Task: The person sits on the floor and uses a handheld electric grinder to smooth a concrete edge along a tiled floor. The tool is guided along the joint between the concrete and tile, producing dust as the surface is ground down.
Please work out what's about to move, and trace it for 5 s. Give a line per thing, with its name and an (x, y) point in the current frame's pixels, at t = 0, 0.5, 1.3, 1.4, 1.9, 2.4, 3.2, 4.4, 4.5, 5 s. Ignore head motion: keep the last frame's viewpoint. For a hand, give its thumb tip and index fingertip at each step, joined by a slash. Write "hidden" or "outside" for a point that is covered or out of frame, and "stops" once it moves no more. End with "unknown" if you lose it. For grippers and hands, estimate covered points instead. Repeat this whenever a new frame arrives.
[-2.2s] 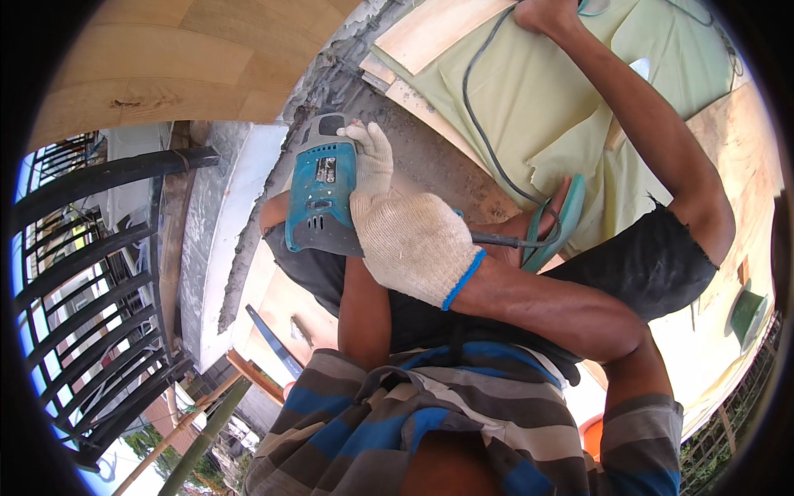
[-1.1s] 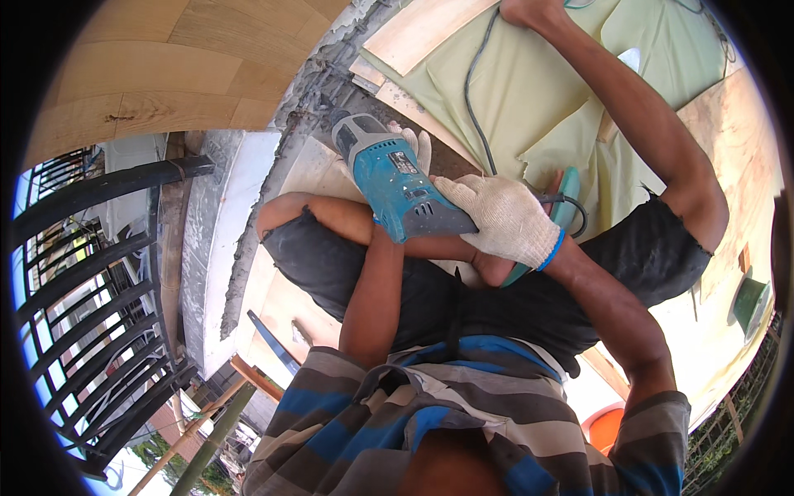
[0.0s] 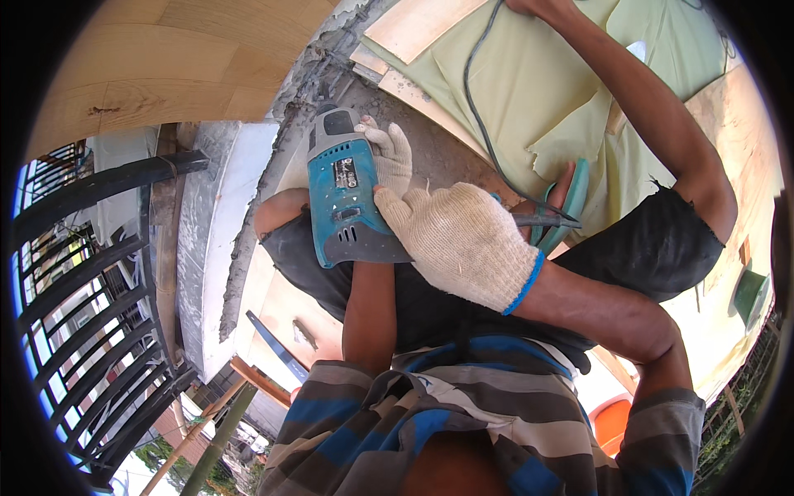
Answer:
teal and grey corded hammer drill: (344, 192) (374, 136) (390, 185) (389, 184) (329, 173) (387, 184) (351, 136) (359, 181) (355, 172) (396, 184)
left hand: (326, 153)/(360, 118) (419, 131)/(403, 120) (341, 158)/(380, 122) (350, 155)/(385, 124) (325, 147)/(349, 113) (348, 152)/(387, 123) (330, 121)/(358, 90) (338, 130)/(368, 109) (341, 127)/(365, 107) (356, 134)/(395, 113)
right hand: (418, 237)/(394, 192) (442, 179)/(417, 131) (450, 246)/(432, 187) (447, 242)/(432, 183) (397, 219)/(371, 169) (449, 249)/(432, 190) (413, 188)/(399, 142) (420, 234)/(428, 200) (418, 220)/(420, 190) (472, 233)/(452, 182)

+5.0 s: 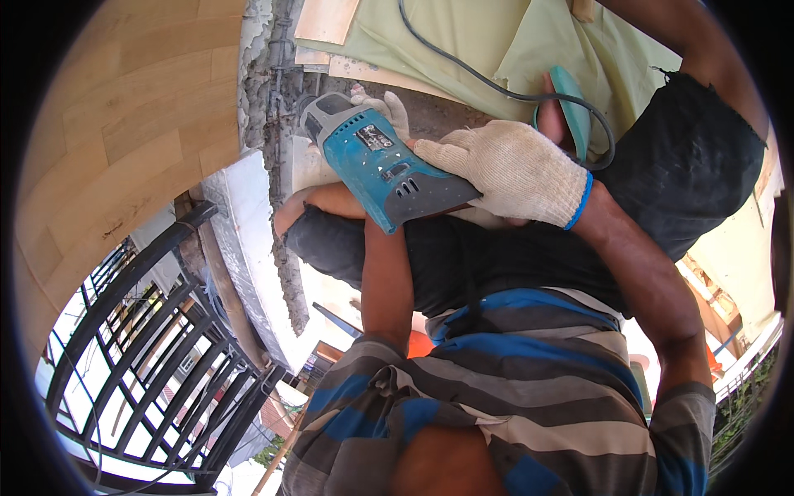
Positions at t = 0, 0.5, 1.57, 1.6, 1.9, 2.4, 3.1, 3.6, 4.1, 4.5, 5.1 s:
teal and grey corded hammer drill: (372, 164) (363, 152) (371, 132) (379, 135) (381, 137) (314, 155) (313, 133) (366, 150) (278, 139) (353, 152) (372, 154)
left hand: (326, 130)/(355, 93) (314, 136)/(345, 89) (344, 108)/(352, 78) (355, 107)/(362, 77) (355, 112)/(370, 76) (319, 114)/(328, 80) (326, 106)/(334, 71) (338, 122)/(356, 85) (311, 114)/(322, 85) (322, 124)/(346, 87) (334, 122)/(358, 86)
right hand: (463, 188)/(417, 145) (449, 182)/(399, 134) (429, 189)/(384, 137) (444, 197)/(396, 144) (454, 194)/(398, 146) (340, 209)/(329, 176) (362, 208)/(307, 145) (430, 197)/(397, 154) (319, 177)/(272, 128) (416, 197)/(388, 152) (454, 194)/(406, 149)

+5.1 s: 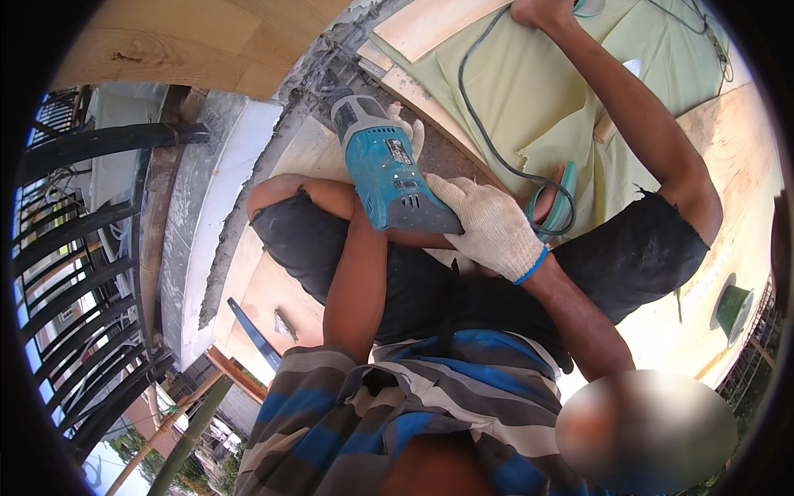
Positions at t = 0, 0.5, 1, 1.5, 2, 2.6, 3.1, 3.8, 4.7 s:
teal and grey corded hammer drill: (385, 167) (369, 126) (398, 190) (413, 161) (389, 153) (427, 137) (412, 147) (385, 159) (408, 147)
left hand: (357, 123)/(395, 105) (349, 105)/(381, 87) (373, 139)/(415, 121) (369, 140)/(408, 109) (370, 128)/(395, 104) (360, 131)/(416, 101) (357, 139)/(398, 109) (341, 143)/(388, 116) (347, 124)/(401, 110)
right hand: (450, 231)/(429, 176) (437, 170)/(424, 136) (460, 261)/(443, 207) (473, 229)/(457, 179) (460, 189)/(428, 148) (493, 185)/(458, 137) (477, 177)/(442, 135) (462, 158)/(426, 140) (475, 173)/(443, 136)

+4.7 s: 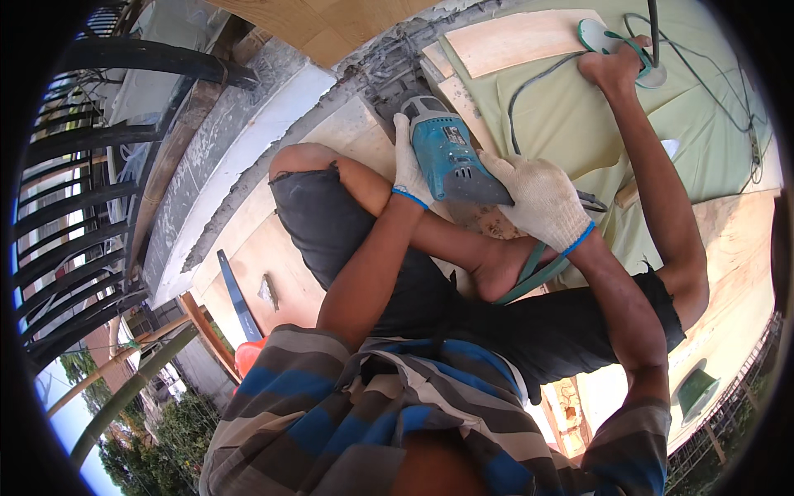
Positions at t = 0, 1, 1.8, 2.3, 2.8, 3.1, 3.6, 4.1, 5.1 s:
teal and grey corded hammer drill: (444, 153) (448, 156) (439, 160) (440, 161) (441, 163) (453, 165) (471, 154) (473, 154) (467, 158)
left hand: (391, 112)/(446, 114) (400, 115)/(450, 124) (405, 120)/(452, 130) (397, 120)/(450, 125) (398, 124)/(450, 131) (406, 127)/(450, 131) (420, 124)/(462, 125) (424, 123)/(462, 122) (417, 126)/(462, 127)
right hand: (500, 197)/(482, 153) (494, 209)/(487, 160) (487, 203)/(487, 188) (488, 204)/(487, 185) (485, 209)/(486, 177) (492, 215)/(493, 173) (501, 209)/(502, 169) (503, 209)/(505, 176) (497, 213)/(501, 173)

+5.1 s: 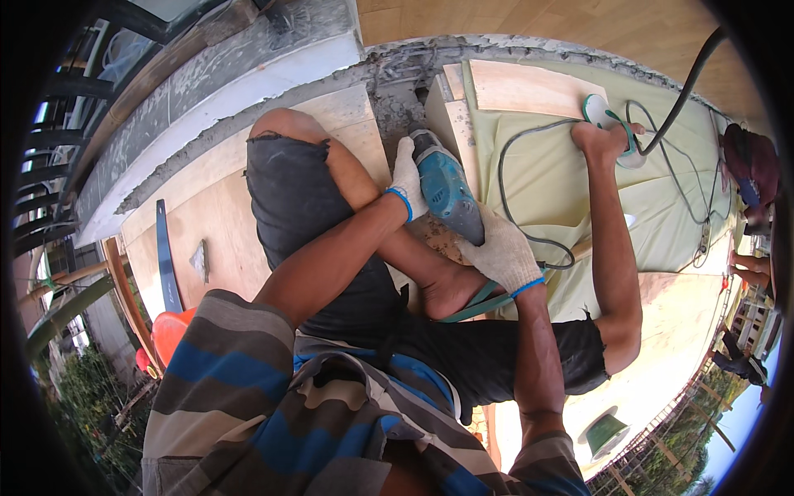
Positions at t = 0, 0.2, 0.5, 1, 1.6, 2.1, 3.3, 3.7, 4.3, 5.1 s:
teal and grey corded hammer drill: (443, 182) (443, 183) (442, 174) (455, 200) (451, 199) (453, 199) (383, 208) (324, 183) (363, 182) (442, 190)
left hand: (402, 136)/(445, 152) (403, 136)/(445, 151) (392, 140)/(440, 144) (388, 135)/(447, 129) (391, 132)/(444, 123) (388, 128)/(441, 119) (346, 137)/(417, 147) (338, 126)/(399, 132) (363, 128)/(411, 129) (378, 121)/(431, 122)
right hand: (461, 241)/(473, 205) (461, 239)/(470, 207) (460, 230)/(467, 193) (508, 279)/(499, 215) (509, 285)/(501, 214) (503, 286)/(504, 212) (419, 307)/(432, 232) (326, 281)/(351, 234) (386, 279)/(404, 215) (493, 275)/(496, 209)

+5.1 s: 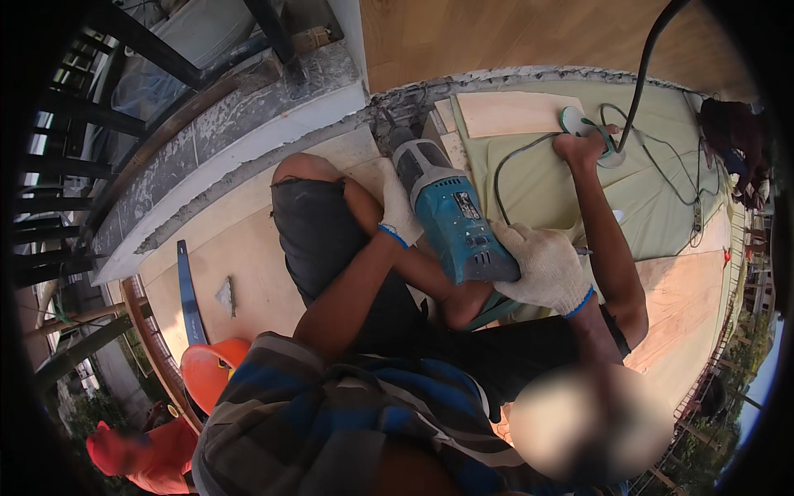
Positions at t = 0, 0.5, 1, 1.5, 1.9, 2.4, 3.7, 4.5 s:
teal and grey corded hammer drill: (447, 213) (409, 233) (390, 236) (366, 218) (358, 217) (424, 221) (445, 170) (401, 180)
left hand: (384, 158)/(429, 155) (361, 167)/(416, 161) (342, 165)/(406, 164) (324, 155)/(392, 158) (310, 154)/(379, 154) (363, 155)/(424, 152) (389, 128)/(431, 123) (364, 140)/(403, 134)
right hand: (500, 279)/(495, 222) (456, 308)/(456, 254) (452, 315)/(447, 258) (402, 303)/(406, 271) (398, 304)/(399, 269) (488, 298)/(479, 240) (528, 232)/(505, 173) (485, 240)/(467, 192)

